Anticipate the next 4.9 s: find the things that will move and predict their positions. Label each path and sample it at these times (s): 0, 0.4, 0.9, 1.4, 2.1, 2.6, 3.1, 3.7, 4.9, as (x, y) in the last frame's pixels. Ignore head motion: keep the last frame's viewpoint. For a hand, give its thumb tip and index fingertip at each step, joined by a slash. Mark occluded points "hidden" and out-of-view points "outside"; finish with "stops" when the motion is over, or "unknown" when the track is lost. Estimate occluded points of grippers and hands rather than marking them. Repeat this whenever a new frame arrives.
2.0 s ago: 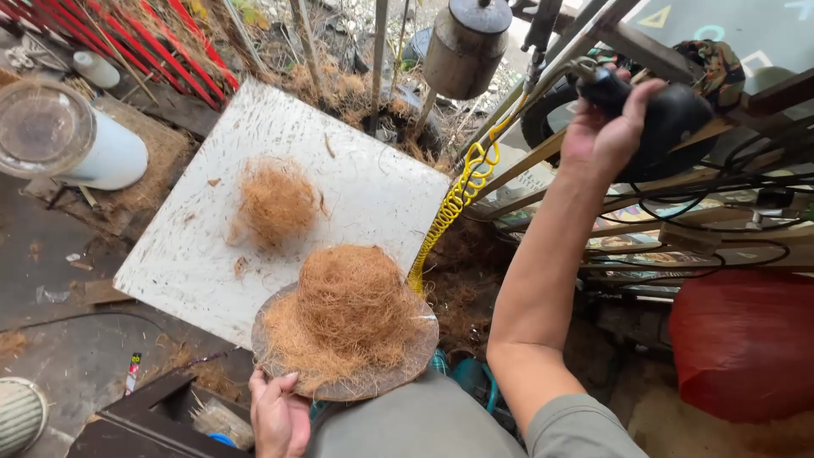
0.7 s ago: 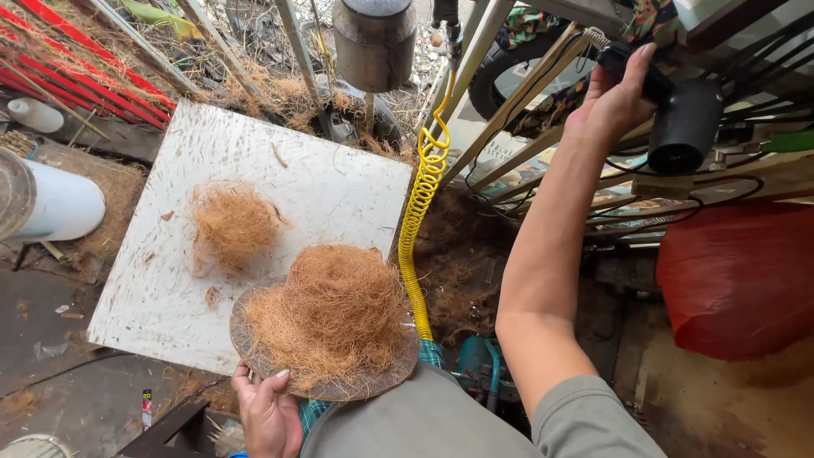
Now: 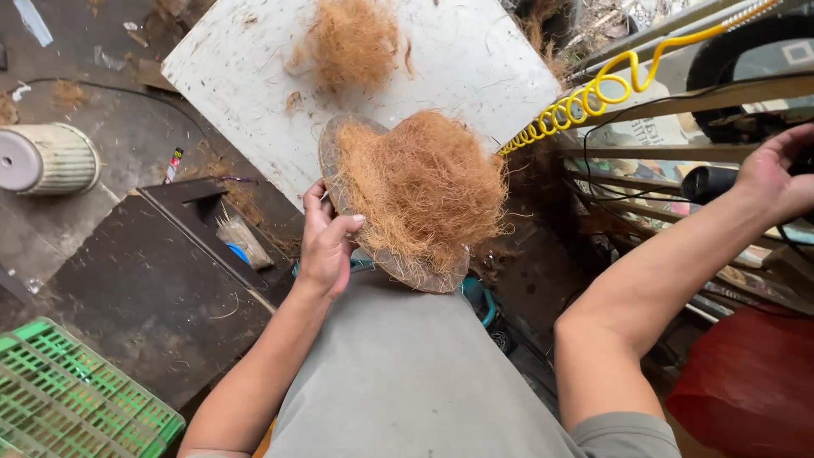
black hair dryer: (725, 184) (736, 130) (693, 124) (693, 124) (693, 124) (693, 124) (693, 124) (693, 124) hidden
fiber-covered pot mold with round base: (413, 193) (409, 192) (394, 179) (377, 160) (392, 154) (389, 155) (391, 150) (389, 134) (391, 210)
left hand: (357, 220)/(329, 179) (357, 213)/(334, 173) (340, 198)/(322, 147) (338, 159)/(314, 110) (342, 157)/(322, 104) (338, 156)/(324, 110) (348, 144)/(333, 102) (326, 107)/(322, 79) (372, 129)/(362, 123)
right hand: outside outside (508, 165)/(507, 114) (385, 166)/(404, 106) (377, 151)/(362, 121) (366, 155)/(349, 123) (372, 169)/(352, 143) (375, 160)/(356, 138) (456, 201)/(472, 189)

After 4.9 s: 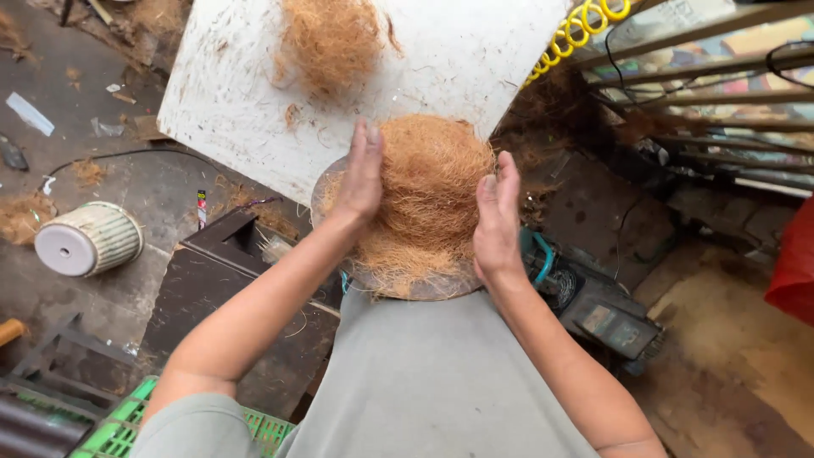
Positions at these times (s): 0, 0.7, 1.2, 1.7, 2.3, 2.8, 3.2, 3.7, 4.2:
left hand: (377, 128)/(363, 120) (362, 132)/(382, 135) (367, 116)/(380, 134) (367, 122)/(378, 135) (378, 119)/(391, 147) (387, 132)/(418, 118) (412, 138)/(455, 132) (394, 138)/(412, 93) (391, 122)/(402, 84)
right hand: (490, 177)/(500, 153) (511, 186)/(508, 173) (522, 156)/(478, 145) (521, 151)/(468, 142) (416, 188)/(394, 164) (427, 128)/(388, 142) (437, 164)/(452, 136) (496, 151)/(474, 121) (523, 117)/(450, 121)

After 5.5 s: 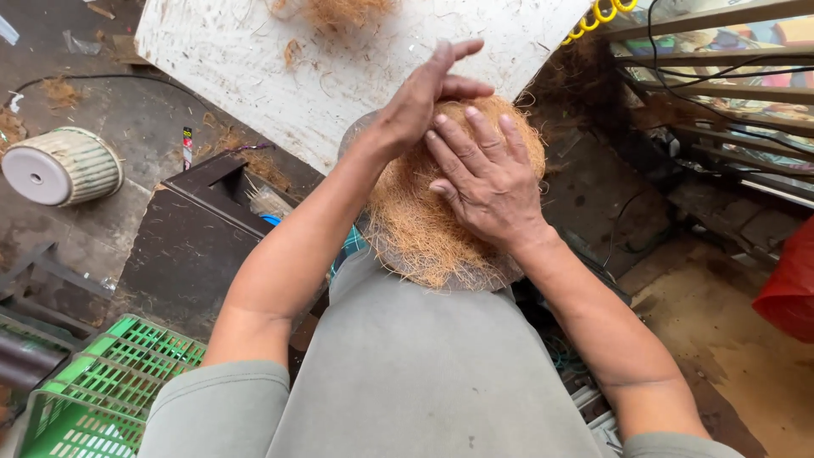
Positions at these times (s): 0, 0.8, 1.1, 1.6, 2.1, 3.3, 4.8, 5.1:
fiber-covered pot mold with round base: (445, 191) (460, 181) (456, 182) (479, 124) (474, 138) (419, 144) (404, 137) (413, 135)
left hand: (441, 44)/(483, 41) (404, 52)/(428, 41) (393, 78)/(402, 78) (392, 124)/(401, 97) (426, 122)/(436, 100) (388, 90)/(414, 85) (410, 153)/(406, 147) (399, 136)/(394, 97)
right hand: (429, 182)/(426, 132) (396, 223)/(377, 191) (578, 162)/(566, 138) (582, 114)/(539, 73) (565, 149)/(525, 117) (463, 89)/(418, 108) (420, 145)/(423, 133) (480, 127)/(466, 92)

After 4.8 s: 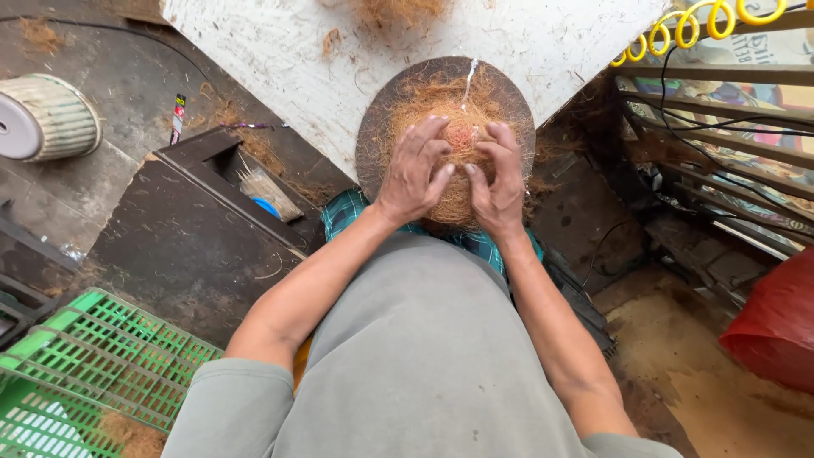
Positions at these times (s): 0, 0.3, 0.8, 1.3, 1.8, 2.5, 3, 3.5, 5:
fiber-covered pot mold with round base: (450, 150) (457, 149) (456, 159) (458, 161) (462, 160) (465, 144) (461, 147) (459, 147) (442, 136)
left hand: (451, 166)/(448, 160) (448, 150)/(444, 108) (419, 124)/(429, 119) (498, 107)/(495, 117) (475, 97)/(496, 117) (468, 87)/(493, 72) (453, 87)/(472, 79) (461, 97)/(474, 90) (411, 14)/outside
right hand: (469, 162)/(472, 150) (530, 152)/(515, 113) (542, 137)/(490, 130) (540, 140)/(492, 128) (543, 157)/(503, 132) (529, 125)/(480, 107) (545, 113)/(487, 103) (542, 105)/(486, 97) (460, 8)/outside

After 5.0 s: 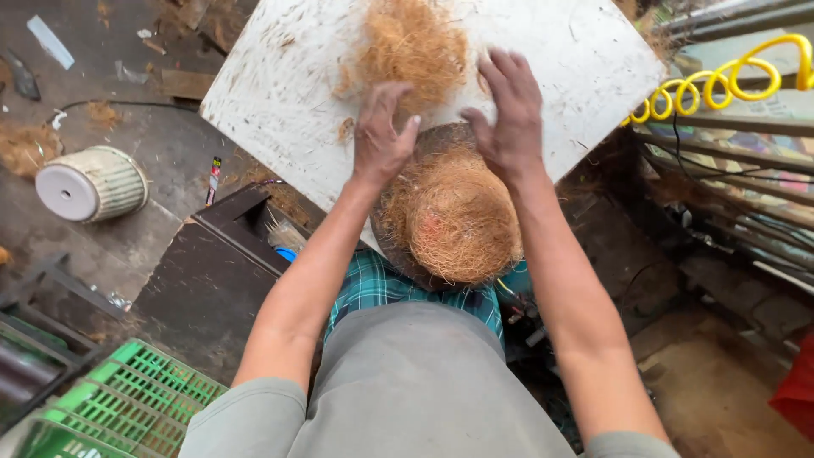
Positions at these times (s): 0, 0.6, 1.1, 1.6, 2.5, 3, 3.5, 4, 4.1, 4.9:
handful of coconut fiber: hidden (438, 78) (574, 134) (578, 257) (435, 249) (429, 262) (438, 252) (433, 242) (433, 239) (429, 247)
left hand: (417, 115)/(414, 90) (406, 59)/(425, 59) unknown
right hand: (461, 110)/(481, 63) (450, 76)/(444, 72) (573, 102)/(585, 98) (603, 265)/(604, 266) (435, 263)/(445, 247) (446, 246)/(449, 245) (479, 236)/(478, 238) (449, 258)/(458, 247) (452, 258)/(463, 248) (444, 242)/(442, 239)

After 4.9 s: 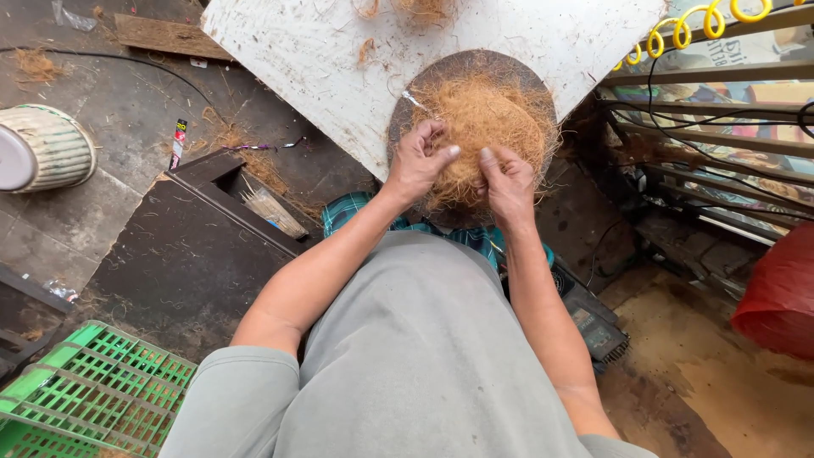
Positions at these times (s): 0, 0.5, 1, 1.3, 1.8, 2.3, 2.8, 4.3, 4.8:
handful of coconut fiber: (468, 155) (470, 162) (473, 157) (476, 154) (473, 150) (468, 152) (466, 152) (489, 157) (495, 165)
left hand: (458, 150)/(452, 128) (470, 156)/(454, 123) (460, 145)/(452, 145) (459, 132)/(455, 127) (457, 178)/(444, 128) (463, 181)/(446, 129) (450, 189)/(439, 143) (494, 162)/(505, 127) (494, 166)/(507, 130)
right hand: (484, 149)/(480, 149) (465, 176)/(476, 160) (481, 159)/(487, 151) (494, 144)/(496, 142) (480, 155)/(487, 154) (460, 164)/(468, 162) (462, 170)/(494, 154) (503, 169)/(507, 160) (531, 143)/(526, 152)

